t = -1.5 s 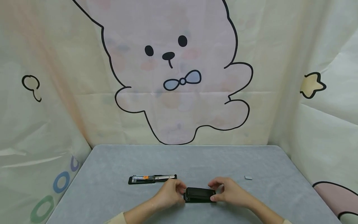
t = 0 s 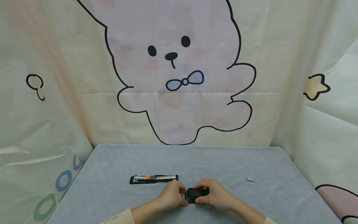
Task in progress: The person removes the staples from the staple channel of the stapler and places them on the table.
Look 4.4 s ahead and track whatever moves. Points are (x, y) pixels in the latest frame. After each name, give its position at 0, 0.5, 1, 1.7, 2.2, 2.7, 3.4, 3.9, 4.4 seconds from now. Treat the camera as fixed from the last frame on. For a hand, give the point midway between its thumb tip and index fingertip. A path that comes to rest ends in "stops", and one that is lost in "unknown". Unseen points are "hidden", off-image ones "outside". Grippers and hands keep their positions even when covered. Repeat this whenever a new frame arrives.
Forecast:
black stapler: (199, 195) (200, 195) (202, 195) (203, 196) (205, 197) (205, 197) (207, 197) (209, 197) (211, 197)
right hand: (196, 197) (197, 195) (202, 193) (209, 192) (213, 191) (213, 191) (218, 190) (223, 189) (228, 190)

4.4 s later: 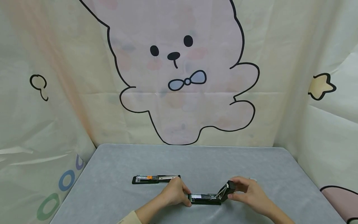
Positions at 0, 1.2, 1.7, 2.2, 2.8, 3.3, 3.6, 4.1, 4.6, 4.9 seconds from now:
right hand: (231, 190) (244, 200) (249, 188) (242, 180) (222, 191) (211, 201) (208, 201) (204, 200) (201, 198) (200, 198)

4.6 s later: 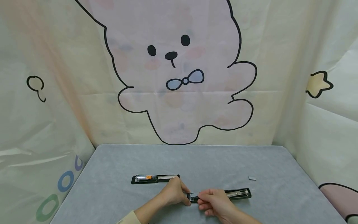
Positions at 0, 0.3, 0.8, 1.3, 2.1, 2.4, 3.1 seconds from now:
silver strip of staples: (195, 195) (194, 195) (199, 191) (215, 183) (246, 176) (252, 180) (254, 188)
right hand: (200, 197) (199, 197) (206, 192) (223, 184) (255, 176) (260, 181) (261, 189)

